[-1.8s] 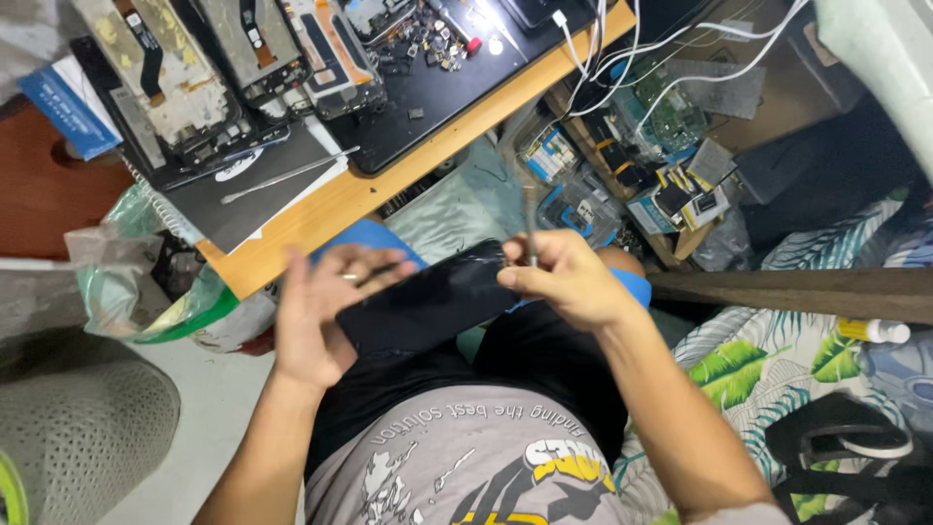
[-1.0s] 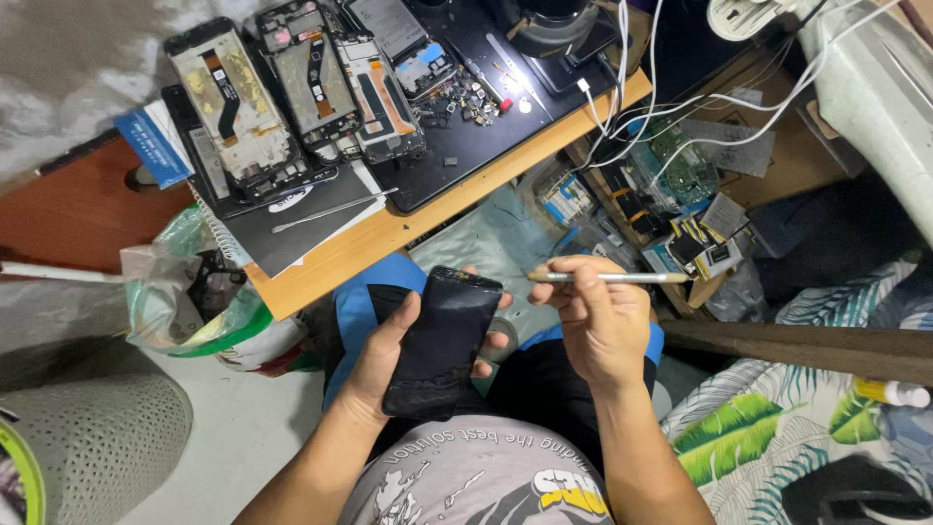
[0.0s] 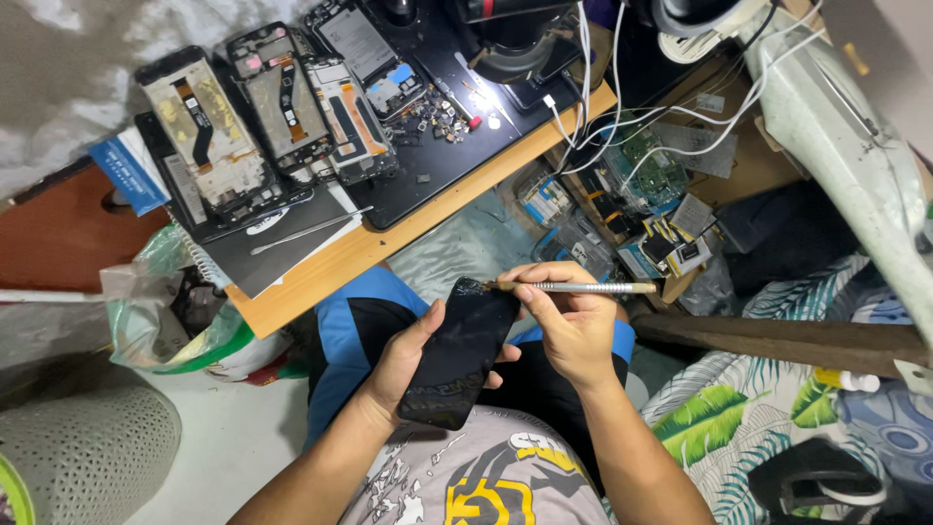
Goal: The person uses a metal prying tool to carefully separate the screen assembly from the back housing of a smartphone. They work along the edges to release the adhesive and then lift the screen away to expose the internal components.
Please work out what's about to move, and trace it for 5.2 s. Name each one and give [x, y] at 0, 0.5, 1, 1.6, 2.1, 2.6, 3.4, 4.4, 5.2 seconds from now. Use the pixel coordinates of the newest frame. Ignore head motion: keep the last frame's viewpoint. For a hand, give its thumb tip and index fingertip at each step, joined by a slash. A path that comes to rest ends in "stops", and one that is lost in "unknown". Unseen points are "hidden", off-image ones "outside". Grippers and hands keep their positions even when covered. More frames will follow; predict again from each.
black smartphone: [458, 353] [465, 352] [475, 360] [478, 378] [480, 385] [479, 390] [481, 397] stops
silver metal prying tool: [573, 287] [579, 298] [587, 277] [569, 274] [560, 277] [595, 309] [579, 297] [593, 312] [563, 277]
left hand: [437, 297]/[501, 305] [448, 298]/[509, 310] [464, 305]/[520, 317] [470, 326]/[523, 333] [476, 343]/[517, 336] [470, 344]/[520, 352] [469, 349]/[525, 358] [466, 347]/[517, 350] [465, 356]/[515, 357]
right hand: [525, 290]/[526, 278] [531, 295]/[532, 287] [541, 289]/[542, 282] [544, 291]/[539, 291] [546, 295]/[538, 295] [550, 321]/[550, 315] [548, 315]/[542, 311] [550, 322]/[548, 318] [532, 311]/[529, 308]

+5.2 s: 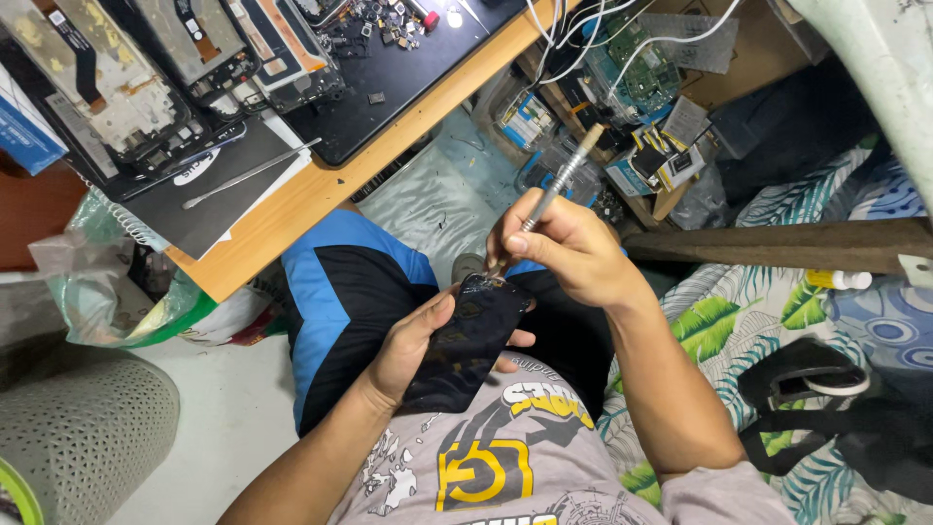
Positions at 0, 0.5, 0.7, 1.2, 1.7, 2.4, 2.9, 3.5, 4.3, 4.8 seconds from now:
black smartphone: [465, 343] [480, 323] [485, 325] [488, 312] [470, 307] [455, 297] [441, 285] [445, 287] [439, 283] [438, 285]
silver metal prying tool: [548, 198] [543, 194] [544, 190] [562, 193] [559, 186] [553, 207] [585, 278] [579, 298] [596, 305] [578, 330]
left hand: [445, 297]/[501, 293] [507, 352]/[457, 263] [519, 346]/[465, 258] [512, 336]/[469, 252] [492, 316]/[465, 249] [476, 309]/[441, 244] [473, 303]/[409, 233] [474, 308]/[413, 237] [479, 306]/[405, 233] [480, 310]/[403, 235]
right hand: [516, 240]/[512, 238] [513, 237]/[508, 237] [515, 240]/[510, 240] [526, 241]/[520, 235] [516, 230]/[510, 227] [505, 237]/[500, 233] [525, 274]/[543, 262] [514, 283]/[527, 271] [531, 288]/[544, 276] [511, 294]/[525, 287]

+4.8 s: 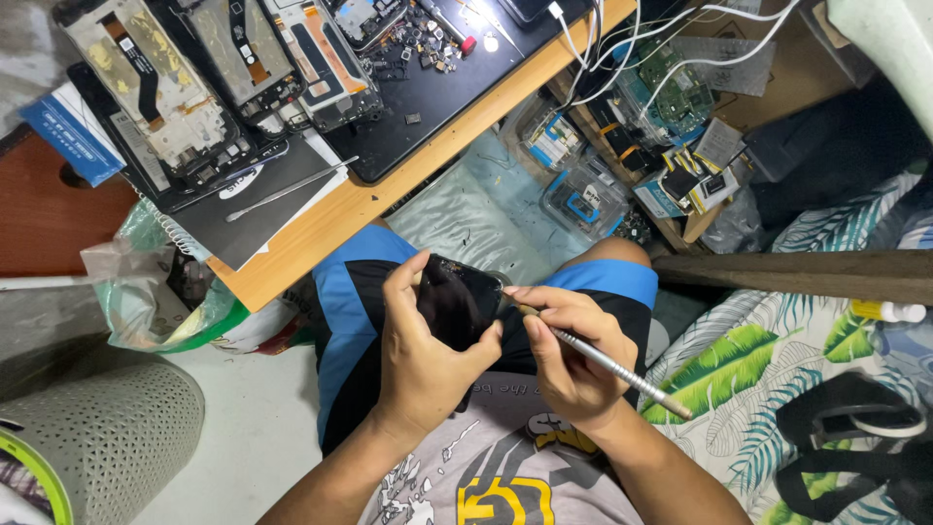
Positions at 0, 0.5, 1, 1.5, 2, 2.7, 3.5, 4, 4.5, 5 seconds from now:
black smartphone: [456, 303] [454, 306] [452, 308] [453, 308] [454, 315] [434, 319] [439, 351] [438, 352] [436, 360] [436, 362]
silver metal prying tool: [598, 356] [597, 361] [597, 359] [611, 325] [613, 306] [529, 236] [493, 219] [491, 212] [537, 259] [543, 304]
left hand: [497, 330]/[424, 254] [496, 328]/[416, 261] [489, 322]/[415, 265] [492, 323]/[417, 263] [492, 327]/[423, 271] [462, 327]/[416, 270] [476, 354]/[442, 298] [477, 353]/[445, 302] [461, 337]/[437, 298] [463, 340]/[433, 300]
right hand: [530, 316]/[544, 310] [529, 317]/[548, 309] [530, 314]/[545, 307] [544, 310]/[557, 301] [549, 301]/[556, 294] [487, 276]/[489, 269] [465, 268]/[468, 264] [467, 269]/[468, 269] [487, 290]/[493, 285] [478, 316]/[486, 307]

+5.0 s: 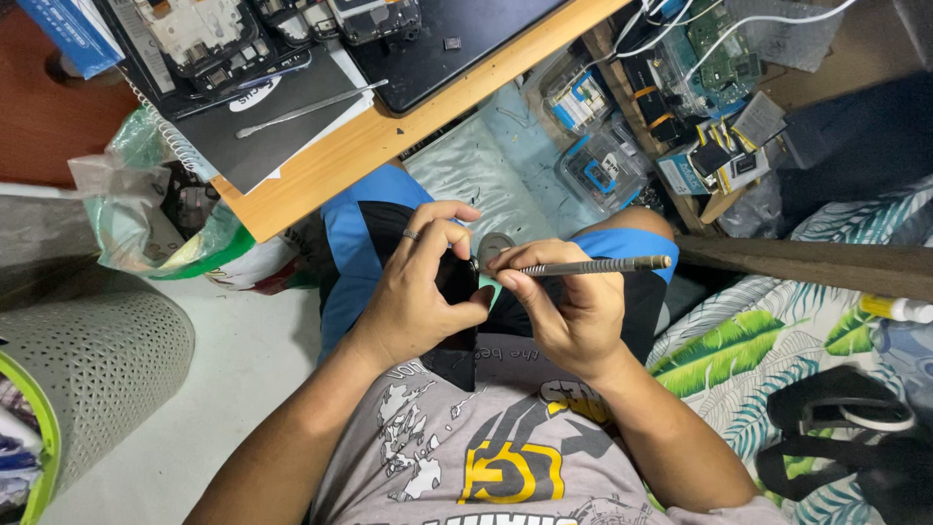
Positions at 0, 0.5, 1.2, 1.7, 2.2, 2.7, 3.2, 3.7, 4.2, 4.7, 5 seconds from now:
silver metal prying tool: [577, 267] [541, 270] [566, 273] [566, 290] [568, 298] [564, 313] [562, 294] [556, 302] [551, 290] [543, 297] [557, 305]
left hand: [484, 299]/[459, 253] [478, 302]/[459, 257] [486, 255]/[468, 251] [496, 268]/[472, 252] [499, 271]/[469, 260] [494, 267]/[468, 256] [499, 269]/[470, 260] [497, 262]/[468, 255] [497, 261]/[469, 252] [483, 254]/[456, 245] [476, 250]/[453, 246]
right hand: [506, 274]/[516, 265] [490, 276]/[508, 276] [504, 282]/[508, 279] [504, 300]/[507, 297] [505, 305]/[506, 309] [502, 315]/[508, 312] [501, 316]/[507, 313] [495, 326]/[501, 323] [493, 325]/[495, 323] [487, 326]/[496, 319] [497, 318]/[509, 311]

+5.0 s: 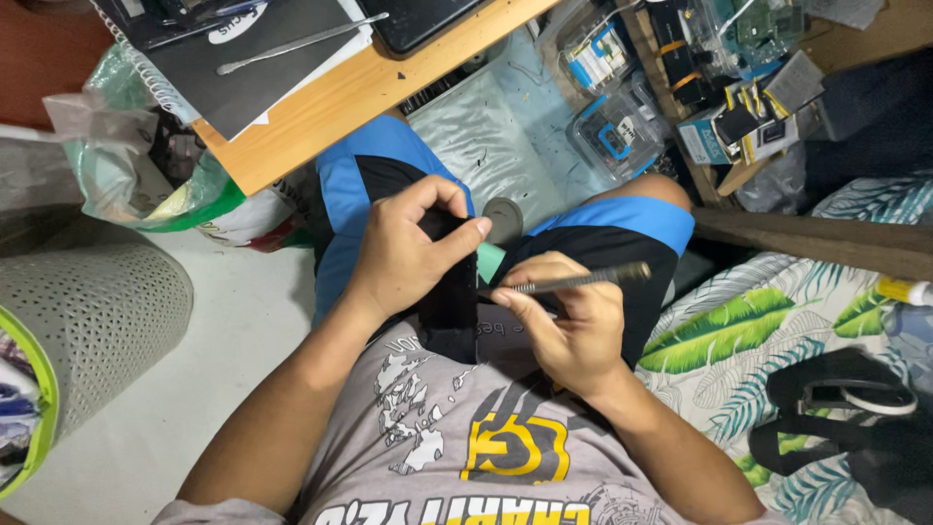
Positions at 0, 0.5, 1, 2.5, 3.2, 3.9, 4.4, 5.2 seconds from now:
black smartphone: [450, 292] [434, 284] stops
silver metal prying tool: [566, 281] [547, 386] [537, 382] [516, 388] [549, 306] [541, 345] [534, 351] [549, 268]
left hand: [482, 222]/[458, 217] [443, 210]/[424, 210] [451, 215]/[425, 217] [450, 211]/[421, 216] [450, 214]/[417, 215] [450, 220]/[419, 221] [451, 220]/[417, 223] [449, 233]/[423, 199]
right hand: [502, 293]/[515, 286] [473, 348]/[498, 336] [469, 337]/[493, 328] [462, 325]/[480, 324] [480, 305]/[494, 295] [469, 314]/[490, 302] [465, 313]/[485, 307] [493, 279]/[494, 273]

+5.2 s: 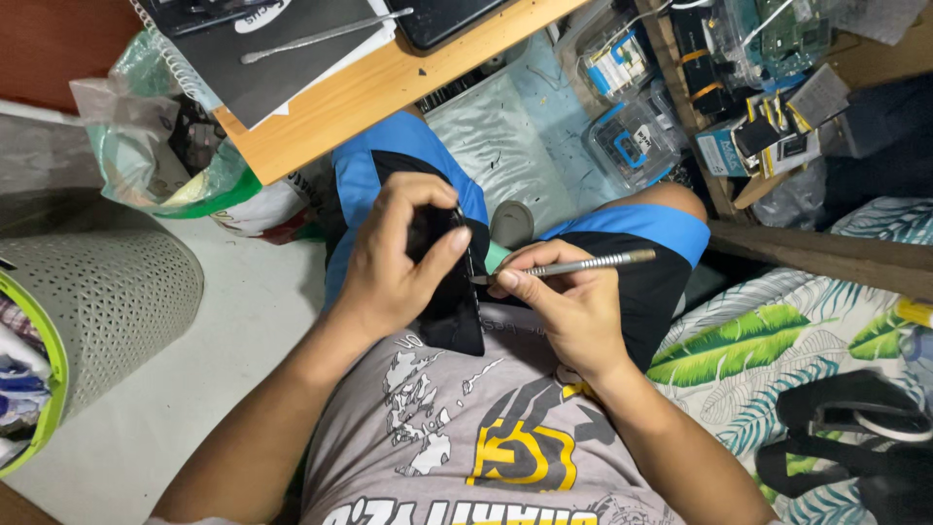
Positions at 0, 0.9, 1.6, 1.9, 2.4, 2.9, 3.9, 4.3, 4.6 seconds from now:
black smartphone: [450, 286] [437, 290] [449, 284] [466, 258] [492, 237] [496, 237] [483, 239] [483, 245] [480, 247]
silver metal prying tool: [566, 268] [549, 244] [566, 269] [631, 269] [631, 342] [623, 338] [599, 329] [606, 325] [587, 343]
left hand: [467, 230]/[444, 196] [408, 286]/[455, 274] [411, 272]/[454, 258] [421, 238]/[471, 230] [462, 210]/[505, 209] [464, 208]/[508, 206] [456, 220]/[495, 207] [450, 233]/[495, 202] [442, 255]/[493, 207]
right hand: [509, 277]/[510, 272] [500, 265]/[501, 259] [502, 275]/[505, 265] [551, 257]/[558, 251] [543, 283]/[575, 273] [541, 276]/[572, 269] [529, 275]/[551, 270] [530, 273]/[554, 262] [525, 274]/[547, 267]

